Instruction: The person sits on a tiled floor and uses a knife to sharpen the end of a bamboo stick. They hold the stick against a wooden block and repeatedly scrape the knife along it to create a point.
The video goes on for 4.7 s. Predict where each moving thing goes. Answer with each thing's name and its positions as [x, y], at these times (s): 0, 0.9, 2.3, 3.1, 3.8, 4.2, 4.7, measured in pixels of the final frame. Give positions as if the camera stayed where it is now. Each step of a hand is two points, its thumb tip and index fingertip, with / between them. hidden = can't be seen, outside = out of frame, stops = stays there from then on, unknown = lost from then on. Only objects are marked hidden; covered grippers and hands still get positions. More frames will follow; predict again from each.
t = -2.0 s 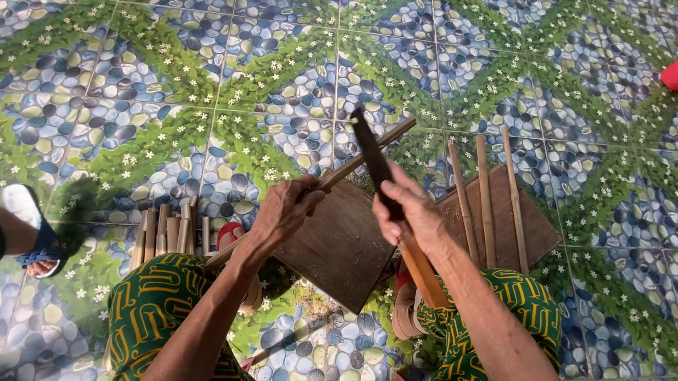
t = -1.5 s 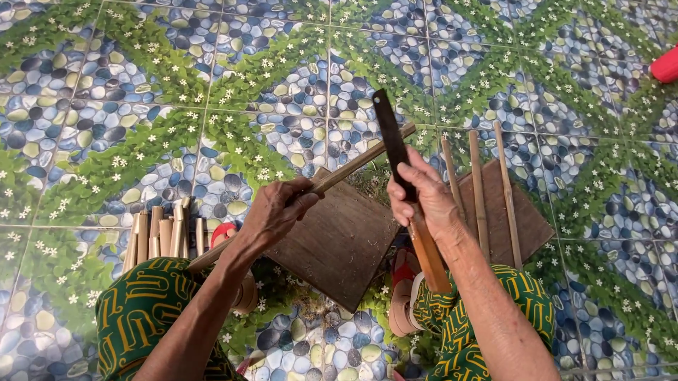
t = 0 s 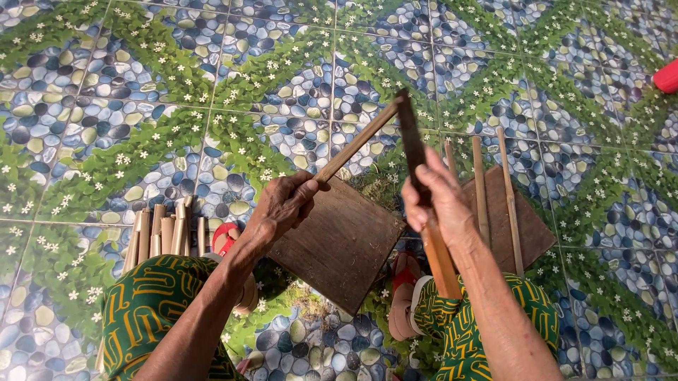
knife with wooden handle: [424, 195] [415, 192] [405, 202] [362, 231] [394, 204] [425, 186] [436, 185]
bamboo stick: [310, 185] [322, 194] [313, 189] [317, 179] [321, 190] stops
left hand: [316, 179]/[320, 201] [320, 185]/[324, 211] [317, 186]/[325, 195] [314, 177]/[326, 163] [317, 187]/[330, 171] [319, 194]/[333, 177] [321, 189]/[332, 183]
right hand: [422, 166]/[418, 141] [410, 170]/[406, 141] [401, 178]/[396, 150] [349, 211]/[338, 177] [387, 180]/[379, 150] [421, 163]/[417, 132] [436, 155]/[440, 123]

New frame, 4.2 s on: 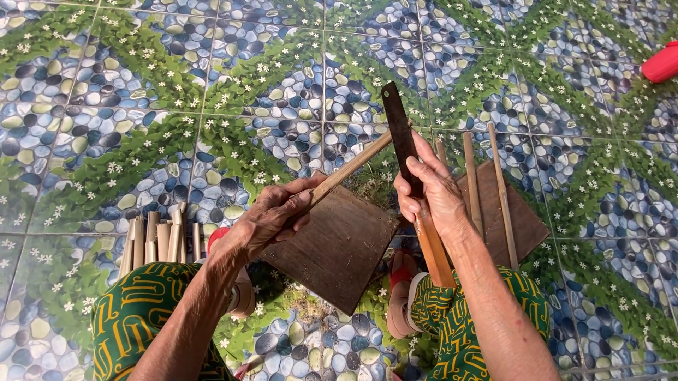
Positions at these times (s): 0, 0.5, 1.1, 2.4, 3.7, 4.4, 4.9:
knife with wooden handle: [414, 185] [426, 183] [361, 226] [401, 191] [353, 230] [438, 180] [350, 229]
bamboo stick: [314, 197] [314, 193] [298, 192] [297, 188] [307, 194] [301, 191] [294, 187]
left hand: [309, 196]/[323, 179] [311, 191]/[323, 185] [311, 193]/[313, 190] [303, 190]/[306, 175] [308, 197]/[302, 198] [306, 197]/[295, 206] [300, 183]/[299, 178]
right hand: [409, 162]/[404, 131] [424, 154]/[427, 122] [351, 201]/[348, 173] [397, 165]/[393, 139] [339, 208]/[337, 180] [438, 146]/[431, 131] [338, 207]/[336, 179]

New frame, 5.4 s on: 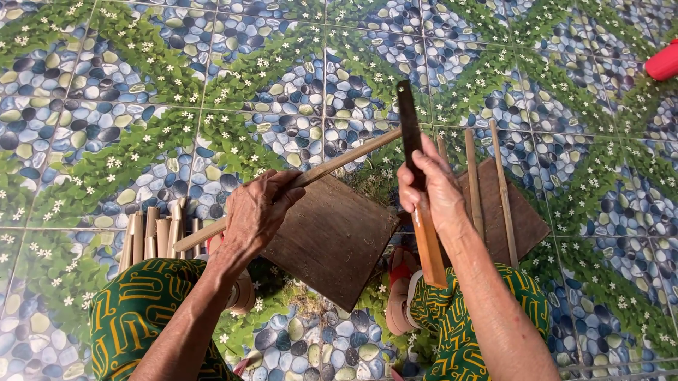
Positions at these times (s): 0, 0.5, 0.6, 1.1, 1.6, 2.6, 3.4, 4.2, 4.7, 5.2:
knife with wooden handle: [418, 183] [356, 221] [354, 225] [382, 205] [407, 189] [374, 207] [356, 222] [372, 208] [372, 207] [368, 215]
bamboo stick: [295, 184] [297, 186] [297, 186] [295, 187] [292, 181] [314, 182] [316, 173] [317, 180] [323, 175] [322, 180]
left hand: [304, 187]/[301, 175] [307, 195]/[300, 182] [309, 193]/[303, 181] [305, 193]/[302, 184] [294, 182]/[303, 169] [309, 187]/[311, 177] [304, 183]/[306, 178] [305, 186]/[311, 181] stops
right hand: [419, 154]/[416, 131] [345, 197]/[341, 168] [340, 201]/[338, 171] [373, 178]/[371, 154] [406, 161]/[402, 141] [362, 184]/[360, 156] [341, 205]/[330, 173] [364, 187]/[355, 161] [363, 190]/[355, 160] [358, 196]/[353, 167]

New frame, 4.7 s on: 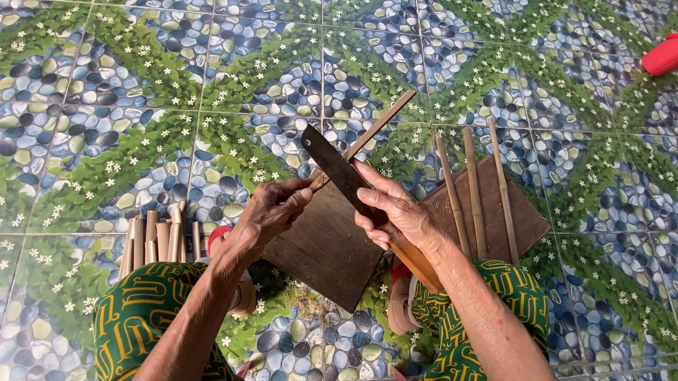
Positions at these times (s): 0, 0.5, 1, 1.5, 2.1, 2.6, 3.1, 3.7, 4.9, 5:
knife with wooden handle: [372, 210] [368, 218] [442, 169] [401, 187] [410, 182] [432, 175] [419, 184] [355, 232] [370, 216] [370, 214]
bamboo stick: [322, 179] [322, 183] [318, 197] [293, 184] [328, 179] [354, 168] [346, 144] [234, 158] [321, 186] [323, 184]
left hand: [308, 190]/[316, 185] [309, 195]/[314, 187] [301, 207]/[311, 202] [299, 191]/[295, 182] [310, 197]/[308, 189] [306, 201]/[298, 190] [250, 154]/[252, 146] [231, 150]/[256, 148] [309, 188]/[321, 195] [310, 188]/[319, 195]
right hand: [363, 193]/[354, 163] [358, 199]/[352, 170] [444, 141]/[447, 117] [397, 160]/[395, 135] [408, 152]/[402, 135] [437, 145]/[440, 131] [424, 152]/[427, 138] [340, 206]/[325, 187] [362, 198]/[357, 169] [363, 197]/[357, 167]

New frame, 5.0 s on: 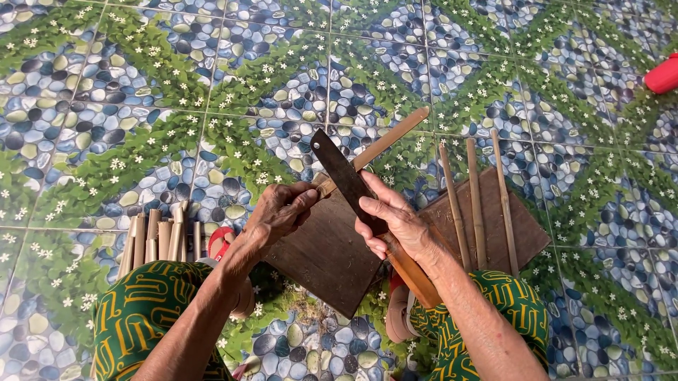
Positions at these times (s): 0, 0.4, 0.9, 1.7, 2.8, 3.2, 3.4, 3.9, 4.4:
knife with wooden handle: [372, 219] [408, 197] [398, 205] [433, 191] [378, 216] [378, 215] [378, 214] [415, 201] [389, 207]
bamboo stick: [326, 187] [321, 191] [312, 196] [307, 190] [314, 188] [312, 189] [312, 190] [302, 191] [312, 194]
left hand: [313, 191]/[322, 199] [308, 195]/[318, 197] [312, 199]/[312, 192] [305, 195]/[310, 191] [315, 195]/[312, 183] [315, 195]/[312, 184] [316, 196]/[313, 184] [308, 196]/[304, 184] [318, 197]/[314, 186]
right hand: [365, 202]/[360, 172] [405, 173]/[401, 146] [395, 179]/[391, 156] [434, 160]/[438, 138] [368, 194]/[364, 165] [368, 192]/[363, 164] [366, 192]/[363, 163] [411, 169]/[414, 150] [384, 180]/[381, 157]

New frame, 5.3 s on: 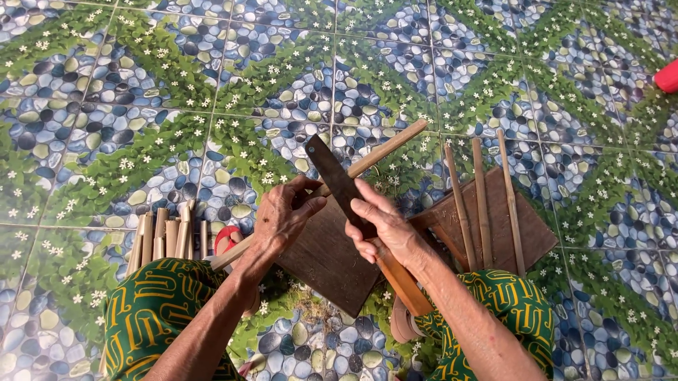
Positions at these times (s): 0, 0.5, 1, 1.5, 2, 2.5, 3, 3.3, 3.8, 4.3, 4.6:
knife with wooden handle: [364, 225] [394, 203] [369, 223] [380, 212] [391, 206] [371, 222] [385, 211] [437, 184] [398, 200] [386, 210] [364, 225]
left hand: [327, 199]/[320, 187] [326, 201]/[322, 191] [326, 199]/[321, 186] [322, 199]/[318, 187] [325, 199]/[320, 186] [324, 198]/[319, 185] [325, 201]/[321, 188] [316, 208]/[314, 195] [321, 201]/[317, 190] stops
right hand: [356, 204]/[355, 180] [392, 173]/[395, 152] [361, 200]/[362, 176] [371, 189]/[373, 164] [386, 178]/[388, 158] [360, 201]/[359, 176] [376, 189]/[375, 164] [439, 153]/[445, 132] [394, 173]/[394, 151] [381, 183]/[380, 161] [355, 203]/[353, 178]

